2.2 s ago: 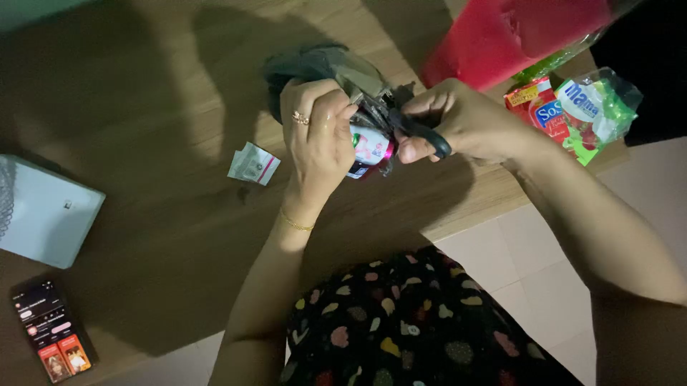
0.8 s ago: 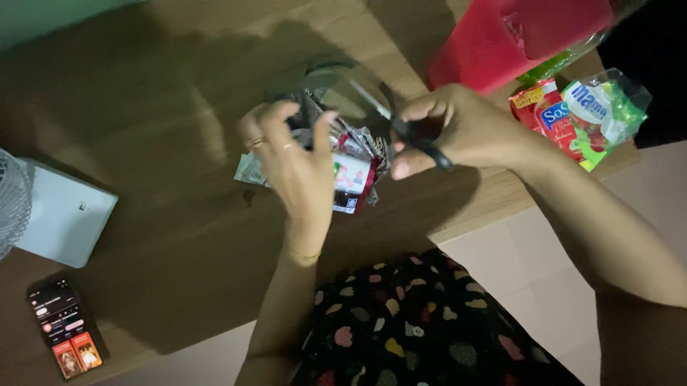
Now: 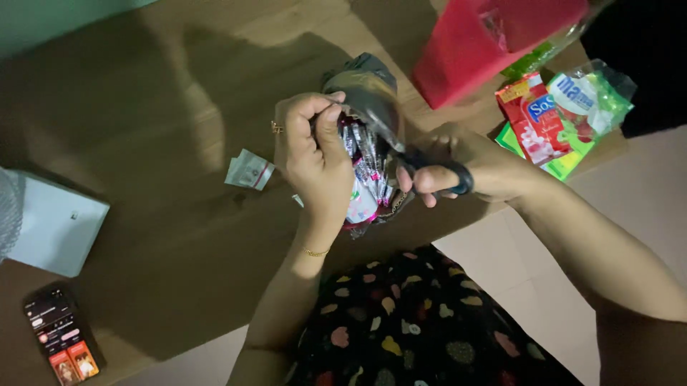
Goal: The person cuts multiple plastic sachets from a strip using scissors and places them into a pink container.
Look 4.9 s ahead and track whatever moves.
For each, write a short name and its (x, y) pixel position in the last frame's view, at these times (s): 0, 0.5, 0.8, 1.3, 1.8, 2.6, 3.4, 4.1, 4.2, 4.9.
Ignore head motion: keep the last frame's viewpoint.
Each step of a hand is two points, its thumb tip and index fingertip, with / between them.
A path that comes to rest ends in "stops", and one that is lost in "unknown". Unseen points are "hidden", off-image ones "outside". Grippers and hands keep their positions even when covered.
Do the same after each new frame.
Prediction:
black-handled scissors: (413, 163) (423, 104) (449, 94) (472, 61) (511, 93) (456, 105) (441, 120) (421, 129) (420, 129) (453, 178)
cardboard package wrapped in black plastic: (365, 134) (386, 139) (368, 135) (392, 112) (409, 85) (393, 84) (397, 82) (406, 74) (400, 74) (362, 109)
left hand: (330, 103)/(329, 106) (319, 96)/(317, 96) (233, 67)/(246, 71) (311, 92)/(314, 87) (330, 103)/(334, 93) (331, 99)/(323, 102) (329, 100)/(310, 78) (388, 144)/(382, 104) (381, 148)/(379, 115) (265, 166)/(236, 150)
right hand: (421, 184)/(409, 189) (405, 112)/(406, 90) (429, 101)/(439, 93) (452, 64)/(463, 62) (461, 93)/(491, 86) (430, 118)/(445, 100) (429, 129)/(439, 110) (388, 146)/(442, 74) (384, 147)/(438, 72) (425, 203)/(451, 137)

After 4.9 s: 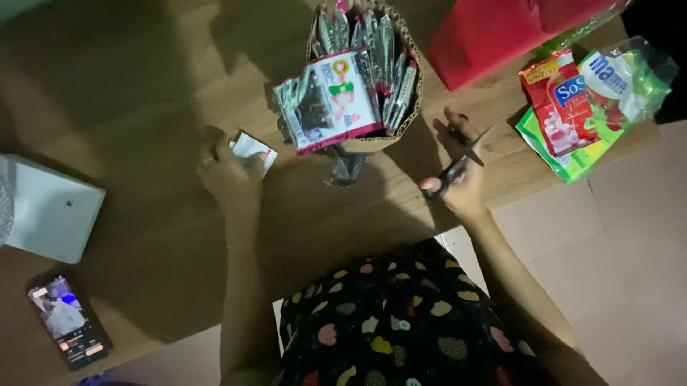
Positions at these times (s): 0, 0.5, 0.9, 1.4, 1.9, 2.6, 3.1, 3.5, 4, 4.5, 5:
black-handled scissors: (459, 163) (458, 172) (429, 174) (437, 127) (413, 180) (470, 105) (476, 126) (479, 139) (483, 153) (457, 161) (434, 168)
cardboard package wrapped in black plastic: (362, 86) (362, 86) (362, 86) (362, 86) (362, 86) (358, 82) (292, 41) (254, 34) (201, 101) stops
strip of pink Rinso sachets: (327, 102) (327, 102) (306, 105) (393, 32) (360, 114) (435, 68) (522, 51) (412, 110) (364, 146) (366, 140) (357, 139)
left hand: (261, 151)/(228, 134) (251, 125)/(221, 101) (288, 93)/(287, 88) outside (276, 116)/(275, 95) (426, 156)/(373, 104) (338, 71)/(272, 31) (304, 115)/(252, 61) (318, 139)/(317, 127) (303, 129)/(287, 98) (371, 156)/(369, 138)
right hand: (428, 190)/(458, 118) (418, 189)/(455, 132) (408, 202)/(416, 172) (406, 157)/(410, 117) (390, 175)/(424, 118) (453, 60)/(507, 25) outside (489, 88)/(466, 68) (457, 150)/(482, 131) (429, 165)/(453, 140) (417, 174)/(438, 139)

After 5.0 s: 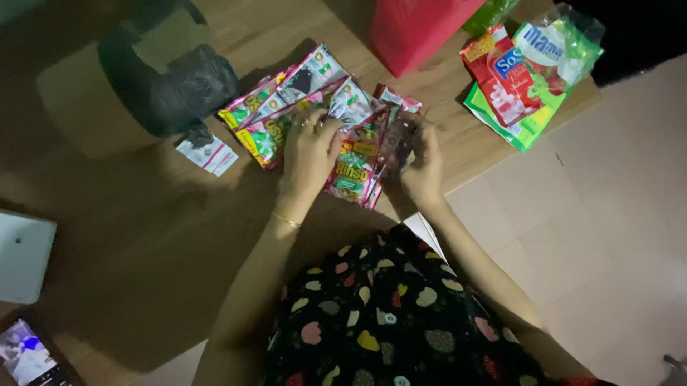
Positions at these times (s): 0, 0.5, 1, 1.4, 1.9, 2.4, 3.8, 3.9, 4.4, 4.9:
black-handled scissors: (406, 145) (426, 113) (387, 145) (377, 140) (409, 121) (429, 115) (476, 109) (483, 106) (413, 209) (409, 211)
strip of pink Rinso sachets: (327, 123) (357, 141) (341, 148) (336, 144) (296, 155) (298, 134) (335, 173) (336, 174) (332, 186) (324, 196)
single pink Rinso sachet: hidden hidden hidden hidden hidden hidden (386, 102) (372, 93) (347, 127) (338, 143)
left hand: (343, 139)/(339, 121) (354, 159)/(307, 55) (331, 110)/(329, 116) (320, 94)/(329, 91) (208, 66)/(217, 55) (140, 63)/(130, 50) (345, 147)/(349, 114) (337, 144)/(353, 133) (337, 169)/(348, 134) (332, 182)/(345, 145)
right hand: (390, 153)/(407, 116) (381, 117)/(401, 88) (356, 148)/(357, 121) (342, 143)/(355, 116) (369, 140)/(389, 111) (390, 128)/(410, 104) (430, 123)/(443, 102) (440, 123)/(447, 103) (410, 254)/(407, 210) (411, 262)/(402, 220)

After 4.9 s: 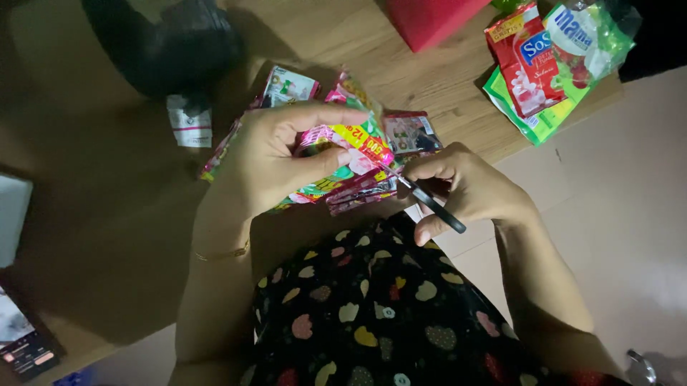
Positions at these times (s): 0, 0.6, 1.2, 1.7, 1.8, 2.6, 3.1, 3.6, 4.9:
black-handled scissors: (419, 194) (416, 194) (411, 193) (409, 193) (409, 193) (405, 191) (403, 188) (400, 188) (537, 72)
single pink Rinso sachet: (354, 113) (356, 99) (377, 89) (386, 92) (387, 93) (404, 104) (410, 109) (413, 114) (405, 99)
left hand: (342, 157)/(362, 116) (345, 159)/(363, 119) (352, 166)/(374, 121) (357, 168)/(380, 123) (357, 170)/(381, 123) (368, 182)/(393, 132) (374, 187)/(400, 138) (379, 192)/(400, 143) (366, 189)/(382, 132)
right hand: (418, 247)/(409, 202) (423, 252)/(427, 208) (416, 253)/(420, 211) (410, 249)/(421, 210) (409, 247)/(419, 210) (405, 245)/(415, 207) (404, 242)/(392, 198) (400, 240)/(413, 207) (467, 139)/(479, 102)

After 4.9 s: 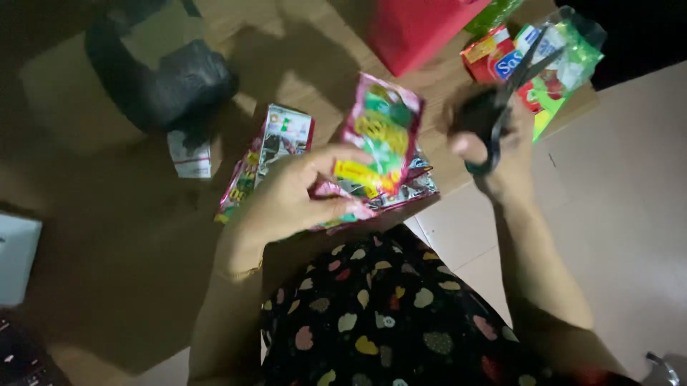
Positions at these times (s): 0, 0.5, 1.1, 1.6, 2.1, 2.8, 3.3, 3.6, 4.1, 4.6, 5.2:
black-handled scissors: (499, 102) (527, 34) outside (561, 64) (449, 88) (457, 93) (467, 99) (474, 104) stops
strip of pink Rinso sachets: (327, 191) (337, 179) (345, 163) stops
pink plastic container: (424, 30) (424, 30) outside outside (393, 12) (410, 23) (407, 22) (461, 1) stops
single pink Rinso sachet: (380, 134) (330, 134) (364, 40) outside outside outside hidden hidden hidden hidden hidden
left hand: (358, 212)/(369, 159) (316, 132)/(297, 98) outside outside (316, 47)/outside (351, 29)/outside (332, 12)/outside (411, 71)/outside (364, 46)/(355, 34) (395, 1)/(367, 4) outside

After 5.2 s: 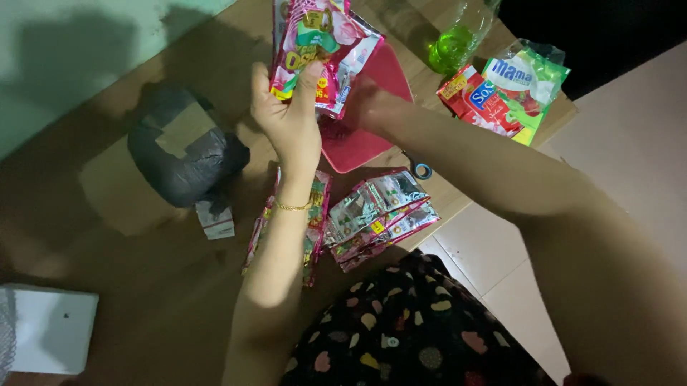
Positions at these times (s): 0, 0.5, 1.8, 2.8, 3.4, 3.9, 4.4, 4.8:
pink plastic container: (363, 109) (363, 109) (363, 109) (363, 109) (363, 109) (329, 124) (364, 121) (365, 119)
bunch of loose pink sachets: (320, 51) (311, 55) (305, 55) (307, 53) (323, 57) (314, 86) (347, 142) (335, 136)
left hand: (314, 65)/(298, 76) (310, 65)/(293, 78) (307, 58)/(292, 61) (317, 58)/(295, 54) (329, 79)/(302, 44) (369, 161)/(293, 124) (372, 181)/(306, 95) (367, 185)/(303, 94)
right hand: (321, 76)/(303, 97) (345, 122)/(346, 105) (327, 108)/(332, 117) (372, 83)/(386, 81) (336, 48)/(331, 32) (351, 68)/(338, 45) (333, 139)/(320, 129) (349, 133)/(350, 126)

